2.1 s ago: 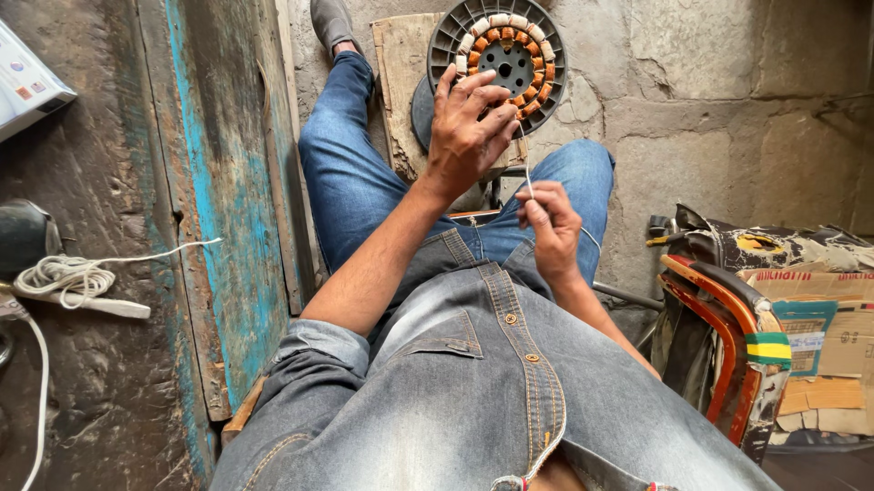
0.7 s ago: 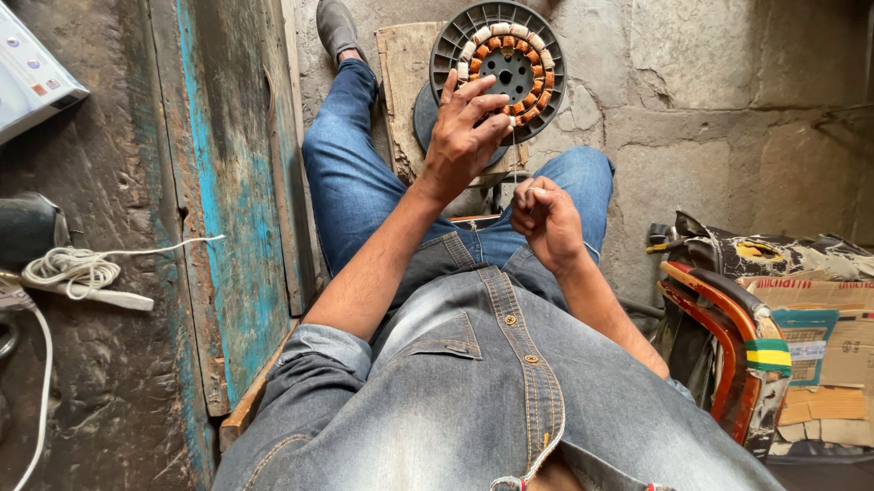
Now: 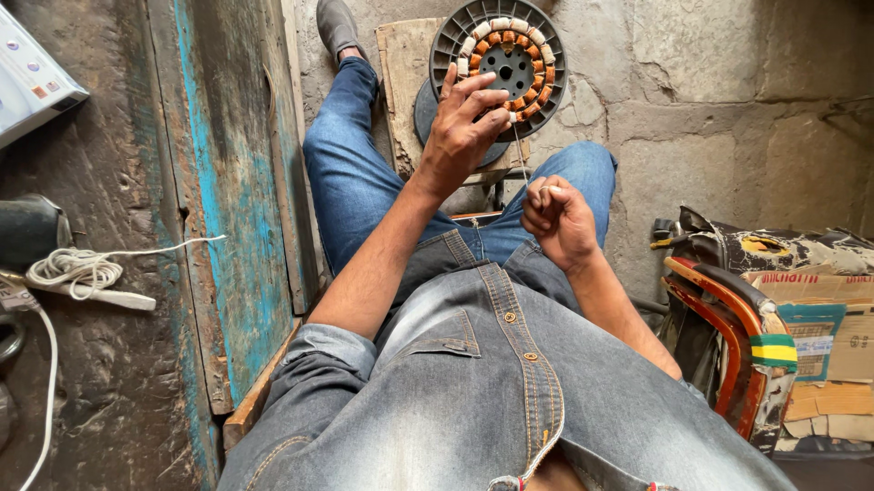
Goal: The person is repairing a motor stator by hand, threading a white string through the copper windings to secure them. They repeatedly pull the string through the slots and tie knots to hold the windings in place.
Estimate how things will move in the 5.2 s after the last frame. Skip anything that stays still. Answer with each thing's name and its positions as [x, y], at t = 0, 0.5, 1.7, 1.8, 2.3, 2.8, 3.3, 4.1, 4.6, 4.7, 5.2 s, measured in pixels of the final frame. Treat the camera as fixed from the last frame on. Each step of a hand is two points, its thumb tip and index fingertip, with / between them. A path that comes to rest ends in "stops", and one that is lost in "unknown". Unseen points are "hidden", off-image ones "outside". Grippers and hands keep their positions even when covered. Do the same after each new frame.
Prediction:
white string: [523, 166] [505, 164] [482, 215] [485, 213] [492, 216] [499, 218] [517, 198] [521, 211] [538, 211] [537, 209] [554, 216]
left hand: [506, 124]/[507, 118] [482, 125]/[481, 111] [494, 308]/[487, 333] [495, 310]/[492, 333] [532, 377]/[524, 367] [557, 339]/[560, 343] [502, 145]/[506, 133] [509, 166]/[527, 155] [513, 171]/[529, 161] stops
right hand: [554, 189]/[551, 203] [542, 189]/[529, 193] [481, 223]/[473, 227] [482, 223]/[474, 226] [490, 227]/[481, 230] [496, 230]/[488, 233] [527, 248]/[529, 252] [514, 250]/[523, 255] [563, 231]/[565, 245] [563, 223]/[563, 237] [594, 221]/[584, 232]

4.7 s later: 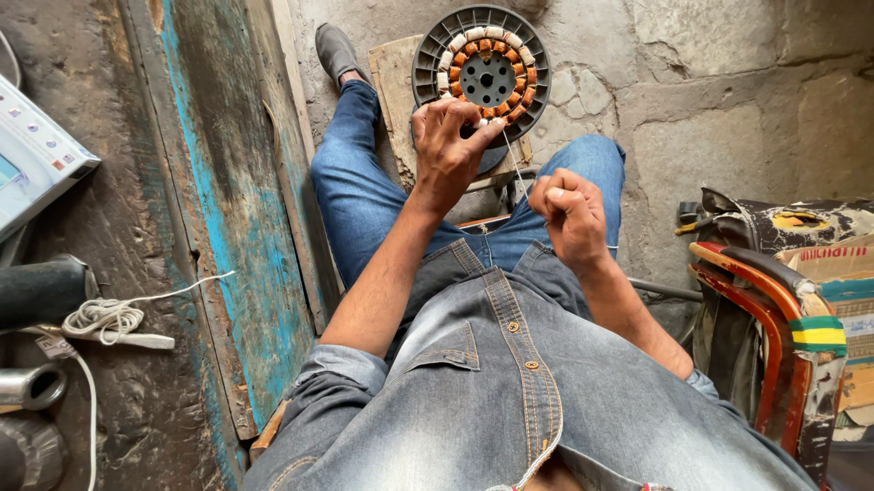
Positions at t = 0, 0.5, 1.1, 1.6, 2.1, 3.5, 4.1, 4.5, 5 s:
white string: [522, 180] [540, 184] [529, 179] [506, 167] [563, 160] [512, 189] [528, 170] [519, 146] [552, 132]
left hand: [488, 139]/[503, 124] [494, 139]/[505, 127] [514, 192]/[499, 198] [531, 215]/[541, 154] [504, 198]/[502, 198] [519, 216]/[523, 177] [457, 162]/[464, 166] [469, 209]/[458, 212] [407, 194]/[402, 201]
right hand: [554, 191]/[557, 207] [588, 183]/[578, 198] [561, 171]/[552, 181] [494, 230]/[490, 222] [614, 146]/[603, 149] [519, 206]/[519, 195] [600, 187]/[587, 181] [586, 128]/[586, 113] [523, 128]/[519, 117]

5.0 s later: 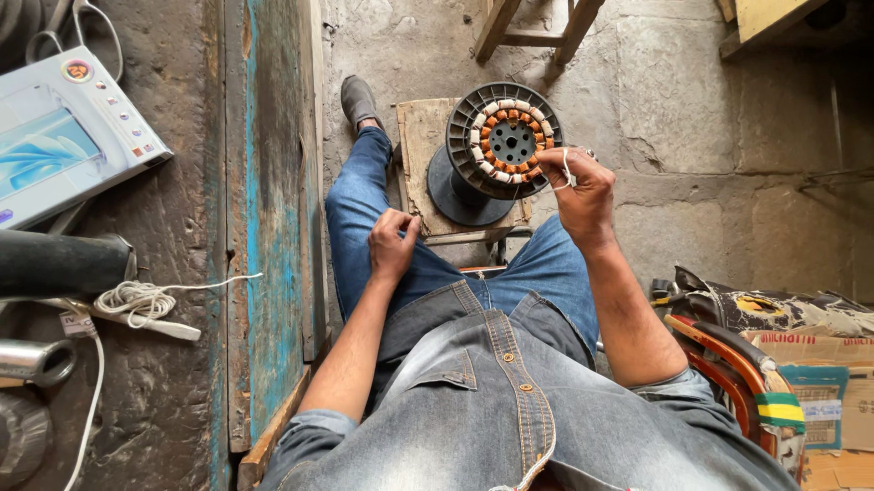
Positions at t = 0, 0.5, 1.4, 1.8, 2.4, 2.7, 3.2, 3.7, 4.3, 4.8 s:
white string: [565, 169] [551, 170] [529, 159] [520, 161] [512, 188] [517, 192] [515, 194] [508, 196] [504, 178] [576, 159]
left hand: [420, 217]/[413, 223] [421, 214]/[415, 220] [422, 214]/[415, 221] [425, 214]/[417, 221] [455, 213]/[450, 216] [446, 211]/[441, 216] [452, 217]/[446, 223] [506, 205]/[496, 183] [504, 195]/[510, 193] [556, 113]/[541, 39]
right hand: [540, 164]/[538, 153] [531, 162]/[525, 163] [528, 166]/[519, 162] [518, 164]/[522, 157] [508, 195]/[521, 172] [537, 198]/[536, 194] [522, 195]/[516, 199] [517, 198]/[517, 207] [524, 195]/[531, 210] [552, 243]/[552, 255]

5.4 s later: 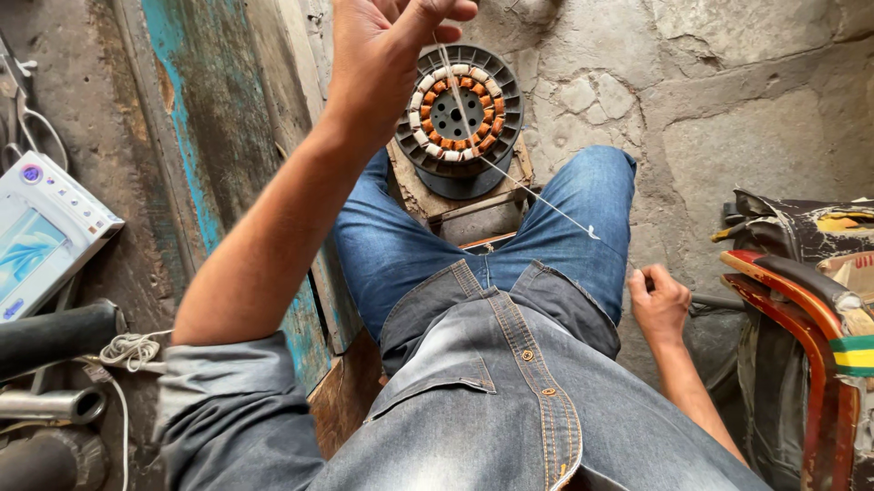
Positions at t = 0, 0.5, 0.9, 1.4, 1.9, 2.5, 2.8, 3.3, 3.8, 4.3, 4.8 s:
white string: [492, 164] [505, 177] [474, 164] [561, 198] [576, 193] [597, 202] [610, 207] [535, 234] [533, 237] [512, 251] [490, 208]
left hand: outside [455, 67]/[433, 10] [428, 75]/[422, 23] [434, 113]/[431, 93] [461, 166]/[458, 148] [465, 163]/[469, 143] [468, 157]/[465, 143] [471, 157]/[461, 147] [463, 168]/[466, 160] [450, 180]/[453, 163] [450, 171]/[454, 155]
right hand: [635, 267]/[640, 275] [636, 249]/[647, 232] [496, 218]/[490, 212] [638, 245]/[630, 242] [656, 233]/[648, 233] [701, 247]/[690, 254] [806, 260]/[786, 297] [605, 279]/[618, 297] [599, 275]/[611, 294] [527, 272]/[532, 290] [502, 224]/[507, 230]

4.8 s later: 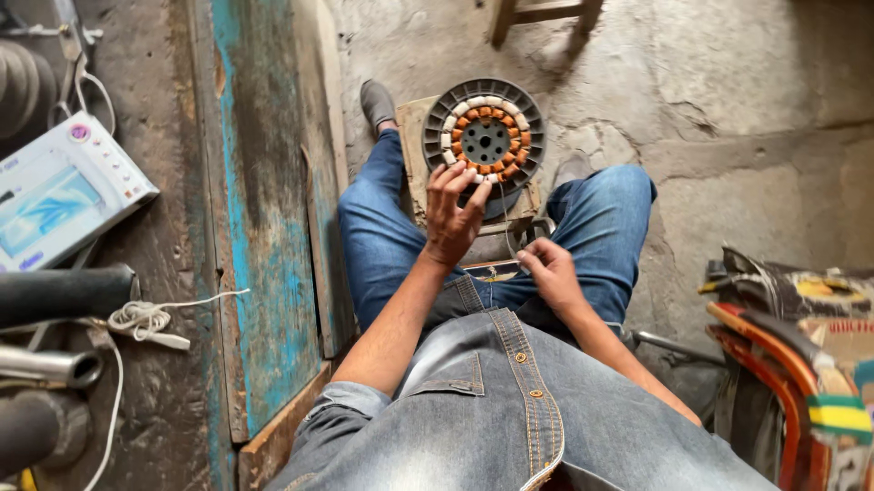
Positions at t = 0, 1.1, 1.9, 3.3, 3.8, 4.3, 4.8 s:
white string: [508, 235] [475, 203] [489, 235] [492, 251] [490, 264] [532, 260] [515, 234]
left hand: [482, 195]/[490, 181] [481, 204]/[479, 194] [475, 207]/[481, 187] [463, 214]/[471, 198] [486, 280]/[499, 247] [475, 263]/[464, 267] [463, 259]/[442, 220]
right hand: [517, 251]/[521, 258] [492, 213]/[494, 246] [502, 214]/[488, 236] [497, 229]/[501, 254] [513, 265]/[502, 282] [614, 234]/[612, 228] [553, 250]/[549, 245]

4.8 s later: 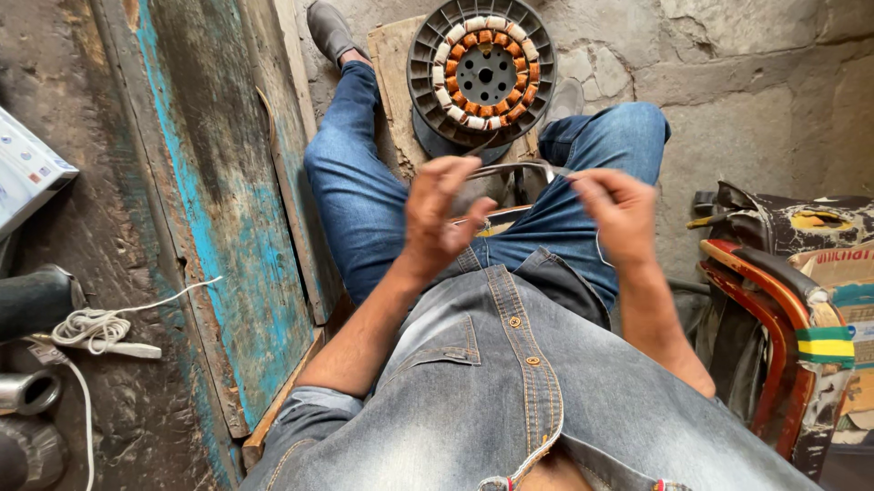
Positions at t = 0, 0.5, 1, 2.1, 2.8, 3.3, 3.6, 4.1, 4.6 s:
white string: [546, 169] [550, 188] [521, 188] [521, 194] [527, 186] [548, 170] [585, 150] [556, 111] [548, 102]
left hand: [492, 201]/[471, 158] [425, 179]/[436, 196] [524, 213]/[527, 185] [488, 182]/[499, 189] [510, 208]/[514, 209] [507, 206]/[509, 207] [472, 184]/[473, 187] [407, 180]/[401, 185] [408, 178]/[402, 185]
right hand: [580, 184]/[576, 179] [669, 165]/[671, 169] [522, 215]/[519, 198] [524, 200]/[519, 192] [517, 206]/[516, 198] [530, 188]/[531, 182] [552, 151]/[556, 145] [526, 111]/[530, 110] [526, 95]/[524, 97]

